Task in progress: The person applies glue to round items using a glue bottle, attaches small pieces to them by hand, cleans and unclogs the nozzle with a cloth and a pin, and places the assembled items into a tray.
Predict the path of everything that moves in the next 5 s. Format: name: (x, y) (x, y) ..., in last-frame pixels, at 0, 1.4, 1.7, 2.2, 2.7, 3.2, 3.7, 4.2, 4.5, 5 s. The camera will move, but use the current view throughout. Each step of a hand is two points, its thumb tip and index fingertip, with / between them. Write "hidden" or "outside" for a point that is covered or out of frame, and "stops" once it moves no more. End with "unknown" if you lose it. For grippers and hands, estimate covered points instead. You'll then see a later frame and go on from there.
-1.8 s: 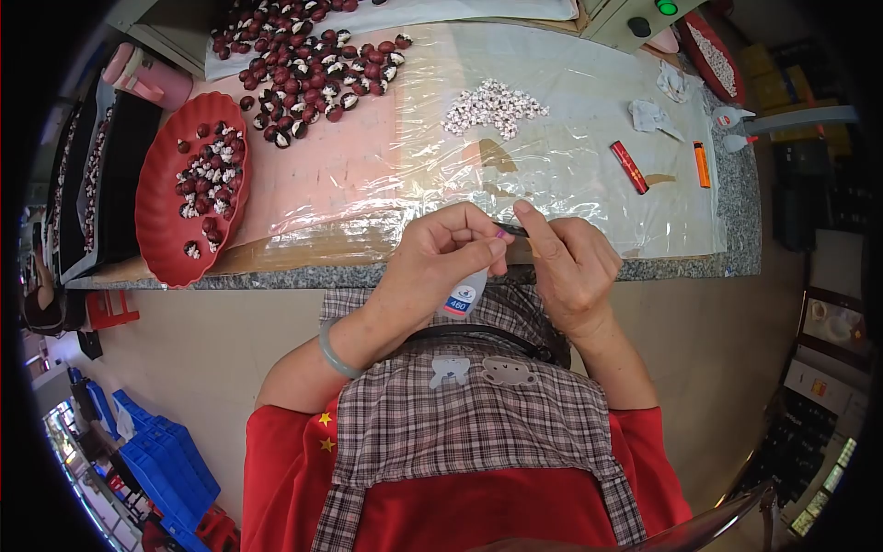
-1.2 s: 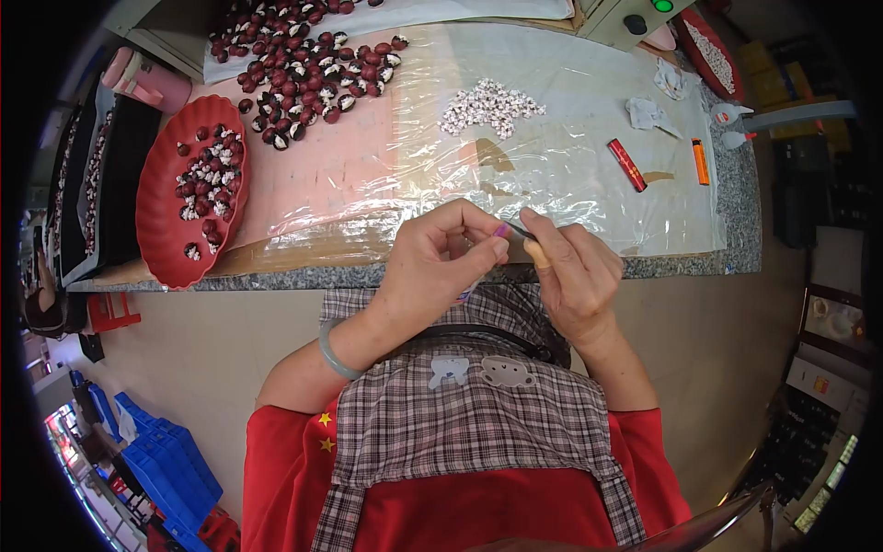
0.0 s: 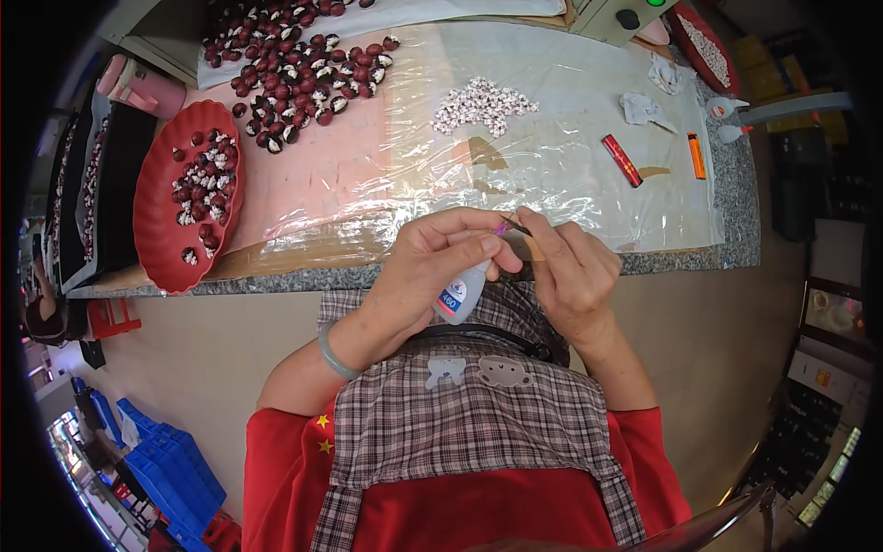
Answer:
thin metal blade tool: (517, 226) (523, 217) (518, 222) (513, 220) (505, 220) (558, 185) (544, 198) (538, 200) (520, 221) (514, 221)
right hand: (541, 240)/(529, 208) (536, 229)/(535, 196) (535, 238)/(530, 210) (531, 239)/(527, 213) (527, 241)/(522, 212) (562, 211)/(557, 186) (548, 212)/(554, 195) (549, 219)/(552, 202) (527, 234)/(532, 214) (525, 238)/(529, 222)

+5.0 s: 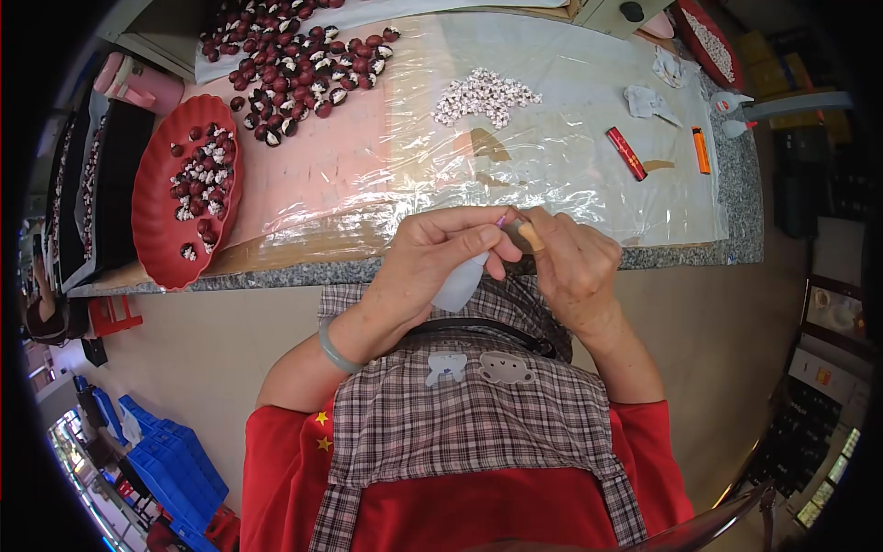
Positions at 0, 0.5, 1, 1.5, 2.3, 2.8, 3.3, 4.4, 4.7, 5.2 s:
thin metal blade tool: (517, 214) (510, 229) (510, 225) (510, 233) (510, 223) (508, 222) (508, 220) (503, 228) (519, 212) (535, 196)

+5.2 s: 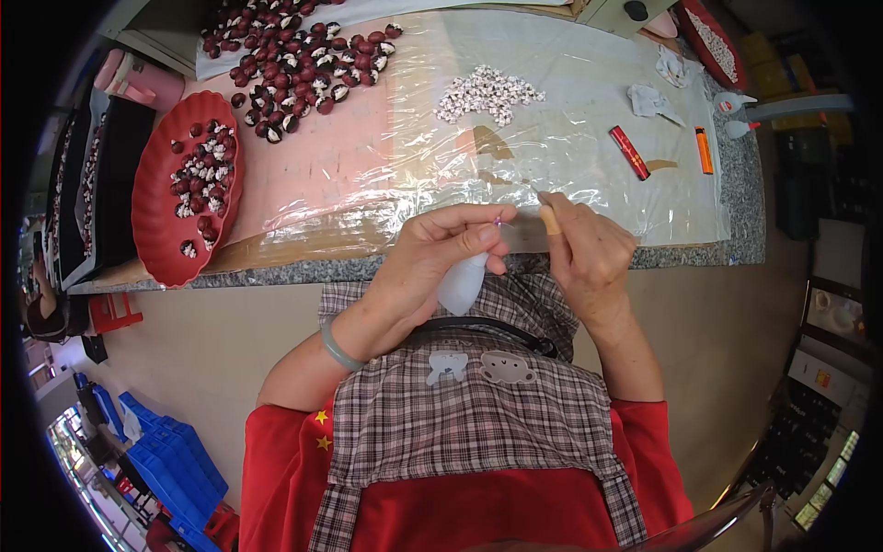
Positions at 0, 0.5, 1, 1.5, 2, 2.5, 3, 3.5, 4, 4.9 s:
thin metal blade tool: (538, 195) (514, 219) (540, 200) (526, 215) (533, 211) (520, 220) (524, 216) (538, 196) (524, 216) (681, 65)
right hand: (541, 218)/(545, 199) (529, 232)/(531, 214) (547, 217)/(550, 197) (537, 228)/(541, 210) (541, 222)/(545, 204) (532, 235)/(534, 216) (542, 224)/(546, 214) (543, 223)/(547, 207) (538, 229)/(540, 219) (682, 79)/(682, 75)

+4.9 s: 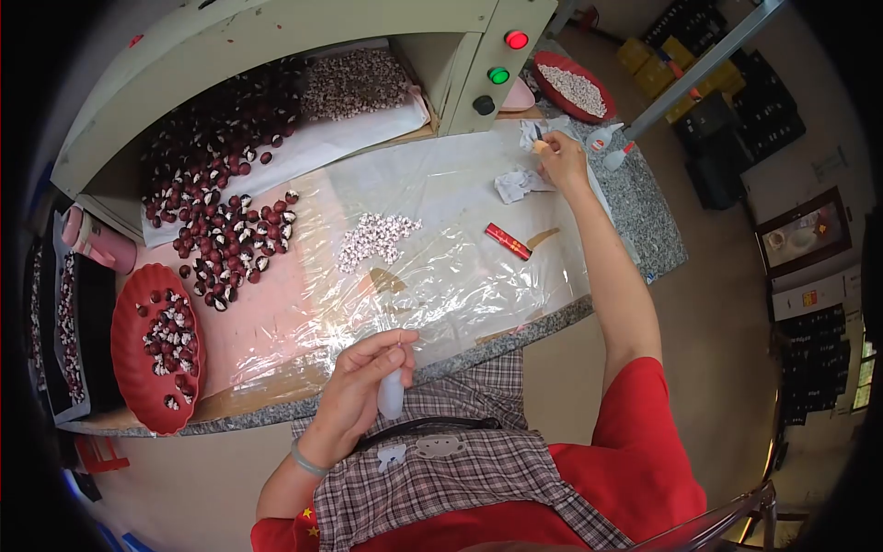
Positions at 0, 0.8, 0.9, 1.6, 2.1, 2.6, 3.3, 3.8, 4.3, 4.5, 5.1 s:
small plastic glue bottle with purple nozzle: (390, 393) (375, 361) (373, 360) (383, 346) (434, 310) (437, 303) (436, 303) (426, 327) (423, 330) (421, 331) (414, 336)
round maroon, black and white item: (262, 262) (262, 262) (262, 262) (262, 262) (262, 262) (294, 291) (357, 340) (364, 342) stops
left hand: (401, 352)/(416, 335) (368, 327)/(381, 313) (360, 324)/(373, 309) (328, 324)/(342, 317) (247, 278)/(244, 262) (268, 279)/(266, 258) (342, 350)/(351, 324) (348, 351)/(356, 327) stops
right hand: (541, 147)/(541, 143) (494, 151)/(484, 138) (458, 253)/(447, 229) (392, 362)/(388, 328) (439, 317)/(432, 293) (448, 309)/(436, 287) (446, 297)/(435, 262) (424, 329)/(429, 281) (419, 333)/(423, 287) (414, 335)/(422, 289) (407, 341)/(413, 298)

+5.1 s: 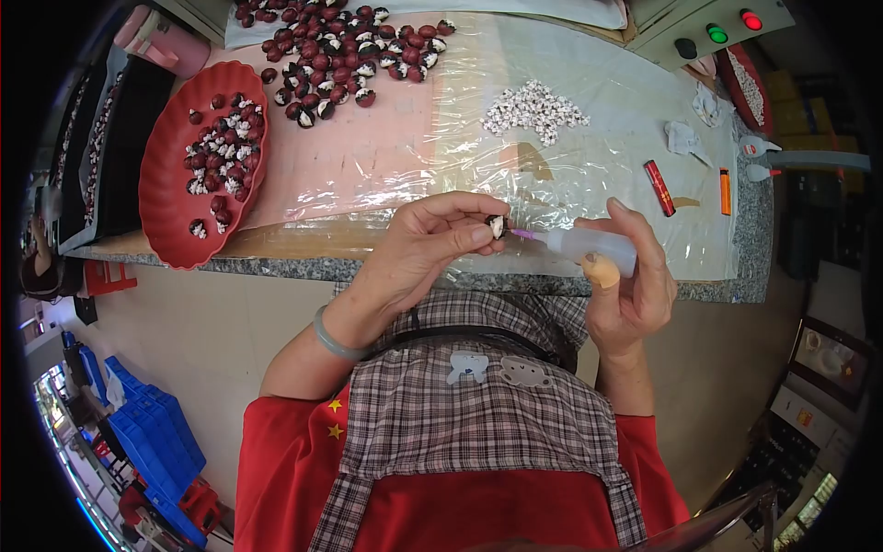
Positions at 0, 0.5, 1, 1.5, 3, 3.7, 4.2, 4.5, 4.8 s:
small plastic glue bottle with purple nozzle: (595, 250) (590, 252) (623, 226) (606, 166) (560, 217) (573, 210) (584, 218) (581, 209) (594, 215)
round maroon, black and white item: (497, 226) (497, 226) (491, 222) (480, 214) (493, 215) (406, 163) hidden hidden hidden
round maroon, black and white item: (364, 98) (364, 98) (364, 98) (364, 98) (364, 98) (364, 98) (368, 91) (438, 160) (478, 199)
small white piece: hidden hidden hidden hidden (504, 217) (415, 170) hidden hidden hidden
left hand: (485, 230)/(500, 207) (485, 230)/(500, 207) (478, 223)/(495, 204) (465, 215)/(484, 192) (489, 226)/(498, 195) (407, 171)/(416, 142) (371, 99)/(362, 78) (432, 160)/(449, 146) (467, 201)/(484, 177)
right hand: (584, 251)/(613, 204) (576, 251)/(607, 207) (624, 226)/(633, 192) (575, 166)/(585, 147) (520, 218)/(516, 216) (534, 208)/(526, 173) (543, 217)/(539, 195) (574, 213)/(572, 174) (578, 222)/(590, 176)

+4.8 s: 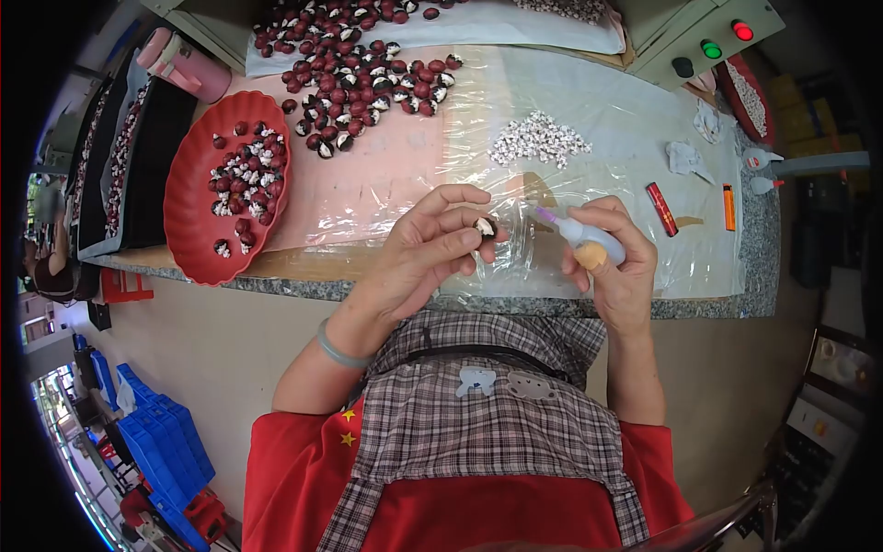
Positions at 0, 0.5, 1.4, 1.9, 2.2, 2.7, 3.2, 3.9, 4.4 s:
small plastic glue bottle with purple nozzle: (590, 240) (604, 252) (586, 266) (582, 268) (621, 240) (610, 188) (581, 166) (563, 237) (554, 251)
round maroon, black and white item: (484, 228) (496, 238) (497, 244) (497, 245) (487, 239) (477, 235) (473, 237) (496, 231) (493, 238)
left hand: (473, 230)/(489, 207) (484, 243)/(501, 221) (484, 249)/(503, 227) (484, 247)/(503, 226) (475, 238)/(494, 221) (463, 234)/(483, 215) (461, 236)/(480, 217) (490, 242)/(499, 215) (493, 250)/(500, 223)
right hand: (575, 247)/(587, 204) (595, 256)/(617, 203) (570, 267)/(601, 218) (568, 268)/(595, 220) (616, 248)/(631, 215) (580, 192)/(586, 175) (567, 168)/(574, 154) (524, 235)/(536, 237) (515, 245)/(530, 251)

